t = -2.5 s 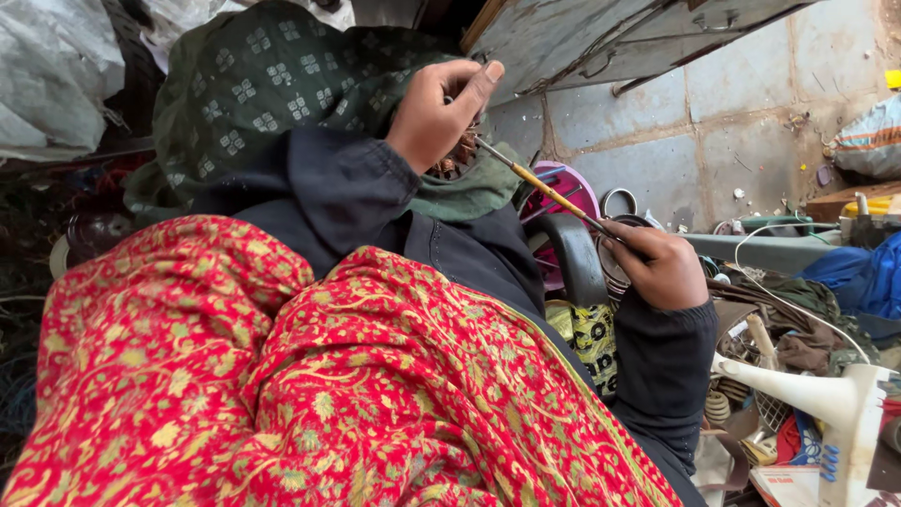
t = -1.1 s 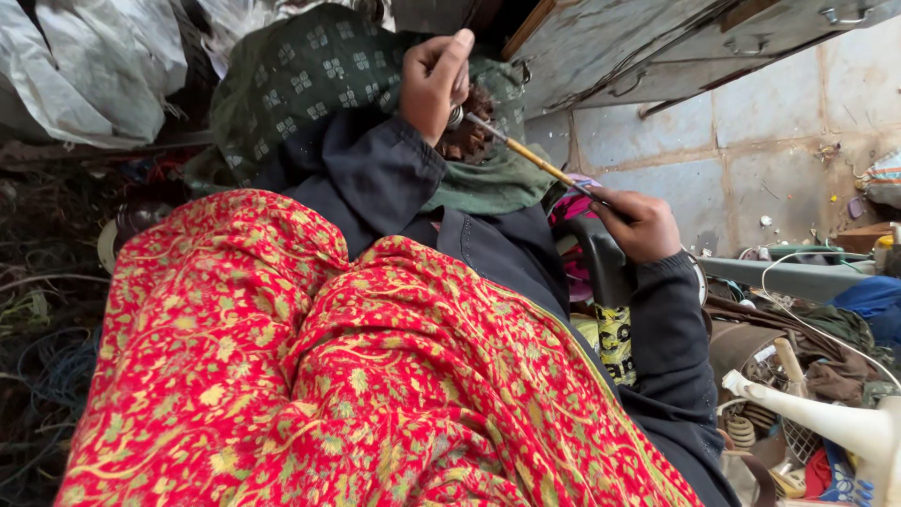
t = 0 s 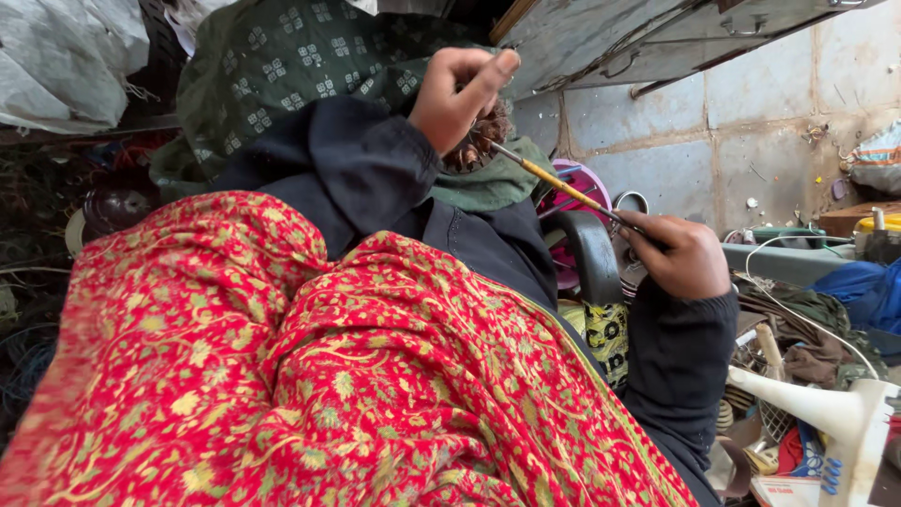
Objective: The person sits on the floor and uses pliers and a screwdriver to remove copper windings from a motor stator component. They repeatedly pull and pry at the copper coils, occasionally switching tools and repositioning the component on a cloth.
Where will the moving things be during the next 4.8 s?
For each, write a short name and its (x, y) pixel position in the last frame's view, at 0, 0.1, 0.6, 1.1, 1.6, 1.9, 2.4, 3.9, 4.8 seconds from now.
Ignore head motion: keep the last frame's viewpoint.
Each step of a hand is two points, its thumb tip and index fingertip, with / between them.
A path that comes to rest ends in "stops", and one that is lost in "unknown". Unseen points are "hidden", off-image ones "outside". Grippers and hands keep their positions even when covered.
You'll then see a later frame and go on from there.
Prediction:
copper-wound motor stator: (476, 138) (472, 137) (460, 135) (478, 146) (462, 118) (461, 119) (464, 125) (465, 131) (457, 129)
yellow-shafted screwdriver with green handle: (583, 199) (577, 194) (586, 181) (599, 217) (580, 210) (584, 197) (584, 199) (579, 182) (610, 130)
left hand: (507, 65)/(483, 107) (504, 62)/(482, 100) (483, 59)/(459, 98) (515, 84)/(506, 106) (433, 18)/(425, 67) (436, 20)/(426, 73) (460, 35)/(442, 90) (466, 29)/(454, 90) (436, 17)/(425, 80)
right hand: (627, 233)/(622, 212) (615, 226)/(613, 209) (618, 215)/(620, 200) (636, 256)/(636, 239) (616, 242)/(615, 221) (622, 234)/(621, 215) (624, 237)/(625, 216) (623, 220)/(621, 203) (618, 185)/(610, 173)

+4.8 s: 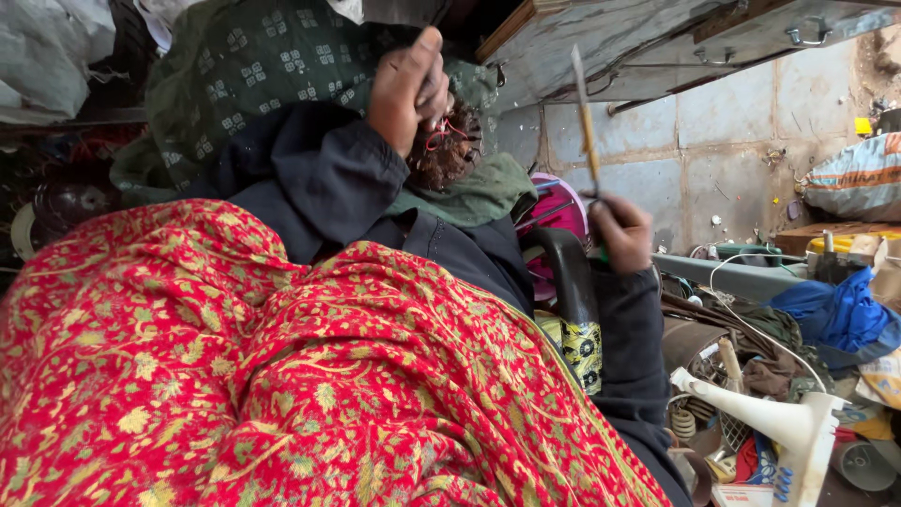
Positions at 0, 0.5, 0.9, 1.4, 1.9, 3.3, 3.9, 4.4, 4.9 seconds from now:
copper-wound motor stator: (445, 146) (454, 137) (450, 143) (473, 153) (560, 123) (484, 147) (466, 155) (459, 124) (455, 97)
yellow-shafted screwdriver with green handle: (590, 152) hidden hidden hidden hidden hidden outside hidden hidden
green patterned cloth: (282, 70) (282, 70) (282, 70) (282, 70) (282, 70) (348, 101) (391, 81) (389, 72) (385, 51)
left hand: (429, 37)/(415, 96) (480, 73)/(459, 90) (438, 37)/(441, 55) (399, 39)/(414, 60) (467, 124)/(449, 82) (329, 130)/(339, 133) (431, 176)/(434, 121) (444, 155)/(450, 93) (439, 137)/(443, 72)

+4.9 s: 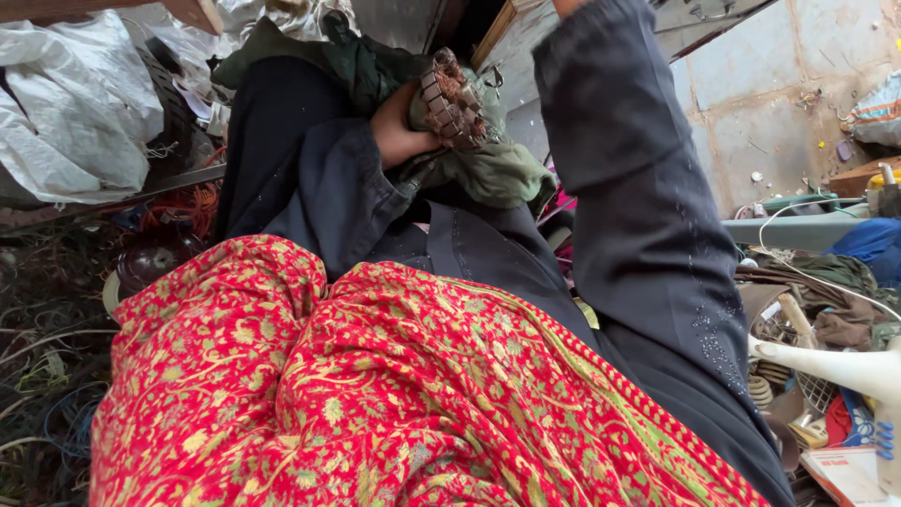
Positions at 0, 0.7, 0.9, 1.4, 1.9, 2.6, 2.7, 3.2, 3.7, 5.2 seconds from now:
copper-wound motor stator: (452, 101) (426, 90) (434, 102) (445, 111) (466, 162) (480, 179) (476, 178) (480, 181) (480, 186) (480, 143)
green patterned cloth: (380, 76) (444, 150) (447, 158) (444, 76) (437, 95) (441, 103) (437, 99) (441, 102) (436, 107) (429, 100)
metal long-nose pliers: hidden (539, 176) (540, 186) (552, 194) (572, 203) (556, 192) (545, 197) (531, 198) (519, 191) (531, 142)
left hand: (444, 142)/(437, 81) (421, 141)/(429, 96) (435, 147)/(433, 96) (445, 146)/(434, 91) (471, 182)/(465, 125) (478, 200)/(474, 153) (474, 201)/(473, 151) (455, 195)/(475, 156) (465, 178)/(465, 155) (472, 169)/(459, 131)
right hand: outside (548, 193)/(519, 193) (544, 203)/(507, 205) (556, 209)/(513, 209) (562, 239)/(537, 210) (574, 214)/(513, 201) (593, 197)/(510, 203) (548, 248)/(530, 203) (531, 212)/(529, 174) (531, 157)/(540, 111)

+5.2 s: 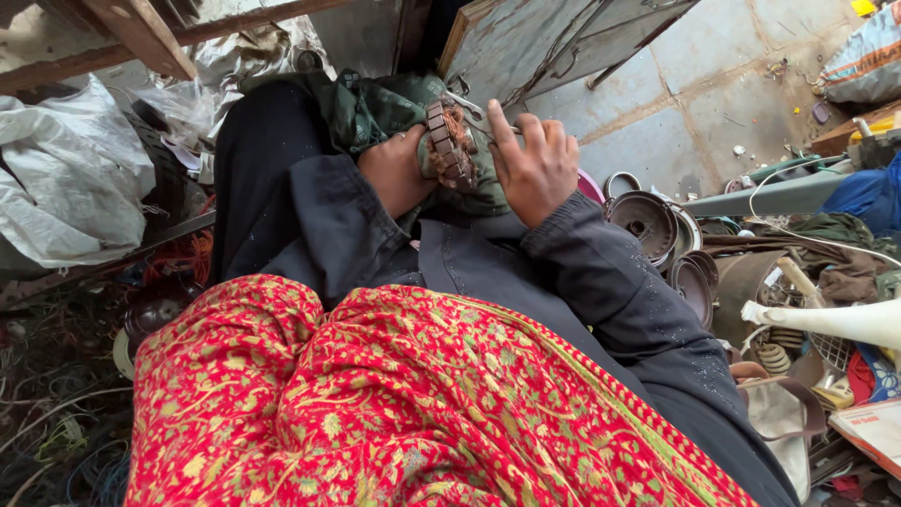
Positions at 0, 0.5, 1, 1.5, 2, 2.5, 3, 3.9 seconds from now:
copper-wound motor stator: (449, 145) (454, 160) (447, 187) (445, 191) (445, 183) (455, 154) (450, 139) (483, 158)
green patterned cloth: (394, 113) (394, 115) (408, 114) (398, 119) (399, 119) (395, 112) (385, 112) (408, 131)
metal long-nose pliers: (486, 132) (498, 153) (491, 178) (496, 206) (489, 192) (498, 155) (521, 168) (515, 126)
left hand: (446, 171)/(427, 137) (445, 178)/(426, 156) (440, 205)/(446, 156) (440, 188)/(436, 164) (438, 197)/(433, 157) (447, 183)/(438, 143) (441, 175)/(431, 128) (453, 195)/(453, 136)
right hand: (495, 150)/(494, 104) (500, 170)/(503, 156) (509, 185)/(510, 162) (526, 239)/(496, 222) (490, 224)/(503, 215) (511, 162)/(514, 141) (521, 194)/(508, 181) (513, 149)/(507, 151)

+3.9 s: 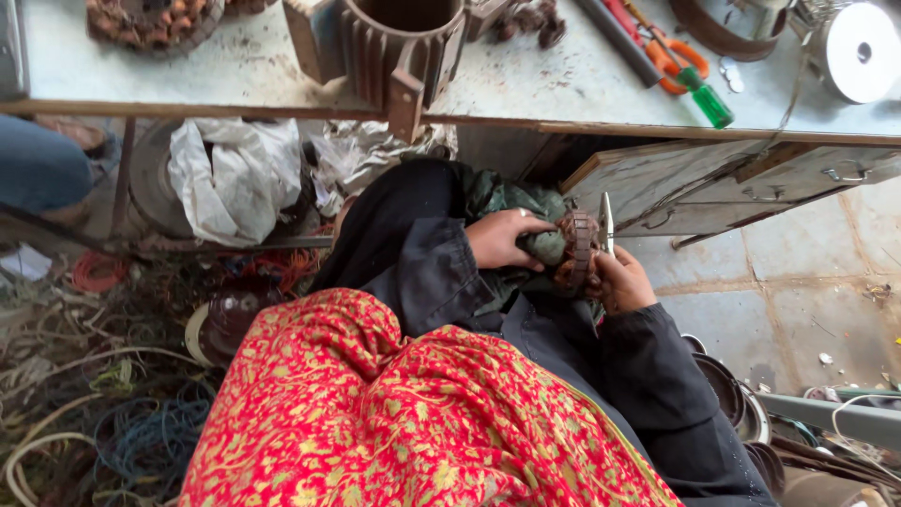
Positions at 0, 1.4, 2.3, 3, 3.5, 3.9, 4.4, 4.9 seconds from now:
copper-wound motor stator: (574, 251) (554, 256) (554, 248) (563, 230) (564, 239) (555, 224) (560, 214) (555, 203)
green patterned cloth: (521, 208) (514, 209) (510, 215) (506, 207) (514, 205) (522, 188) (531, 185) (525, 182)
metal long-nose pliers: (607, 237) (589, 250) (582, 251) (597, 235) (598, 237) (616, 258) (604, 287) (591, 282)
left hand: (539, 271)/(555, 225) (528, 287)/(545, 250) (534, 281)/(547, 260) (544, 262)/(543, 217) (540, 263)/(548, 235) (542, 251)/(559, 216) (545, 243)/(553, 196) (543, 235)/(545, 193)
right hand: (599, 254)/(593, 254) (577, 273)/(576, 241) (581, 262)/(570, 228) (593, 260)/(589, 246) (597, 247)/(589, 244) (630, 272)/(603, 257) (622, 307)/(589, 293) (607, 301)/(578, 290)

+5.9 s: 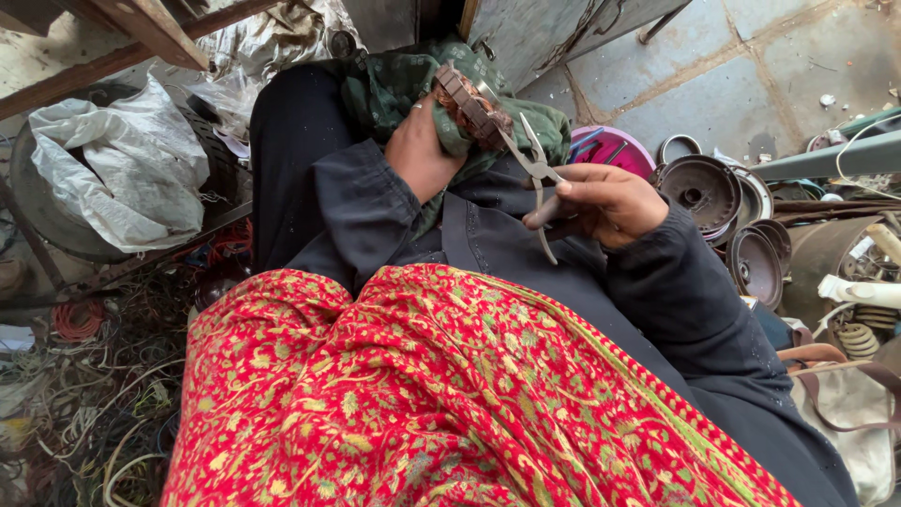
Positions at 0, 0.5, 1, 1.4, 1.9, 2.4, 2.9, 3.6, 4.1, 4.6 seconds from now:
copper-wound motor stator: (472, 104) (469, 105) (469, 104) (468, 102) (467, 101) (470, 106) (474, 108) (485, 111) (501, 129) (508, 137)
green patterned cloth: (420, 87) (417, 88) (415, 89) (413, 86) (410, 85) (416, 89) (415, 90) (425, 84) (434, 96) (433, 108)
metal long-nose pliers: (541, 175) (541, 180) (540, 177) (536, 177) (532, 171) (530, 178) (538, 177) (552, 161) (563, 196) (562, 187)
left hand: (463, 146)/(441, 87) (461, 148)/(441, 91) (463, 147)/(441, 92) (458, 153)/(433, 97) (459, 152)/(432, 100) (458, 158)/(431, 103) (459, 163)/(436, 104) (464, 162)/(448, 111) (479, 166)/(462, 129) (475, 158)/(476, 153)
right hand: (567, 185)/(534, 181) (565, 194)/(534, 186) (564, 189)/(535, 181) (559, 189)/(530, 180) (540, 191)/(526, 169) (545, 198)/(522, 179) (555, 191)/(530, 182) (559, 181)/(543, 185) (570, 211)/(555, 214) (575, 203)/(568, 190)

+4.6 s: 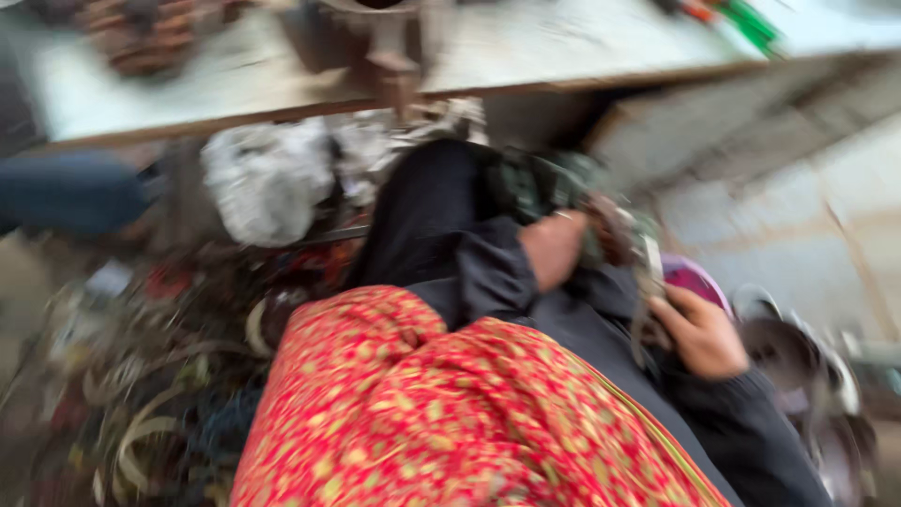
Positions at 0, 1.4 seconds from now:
copper-wound motor stator: (610, 230) (592, 209)
metal long-nose pliers: (648, 289) (648, 267)
left hand: (574, 238)/(576, 234) (573, 246)/(562, 195)
right hand: (657, 306)/(651, 294) (648, 281)/(657, 273)

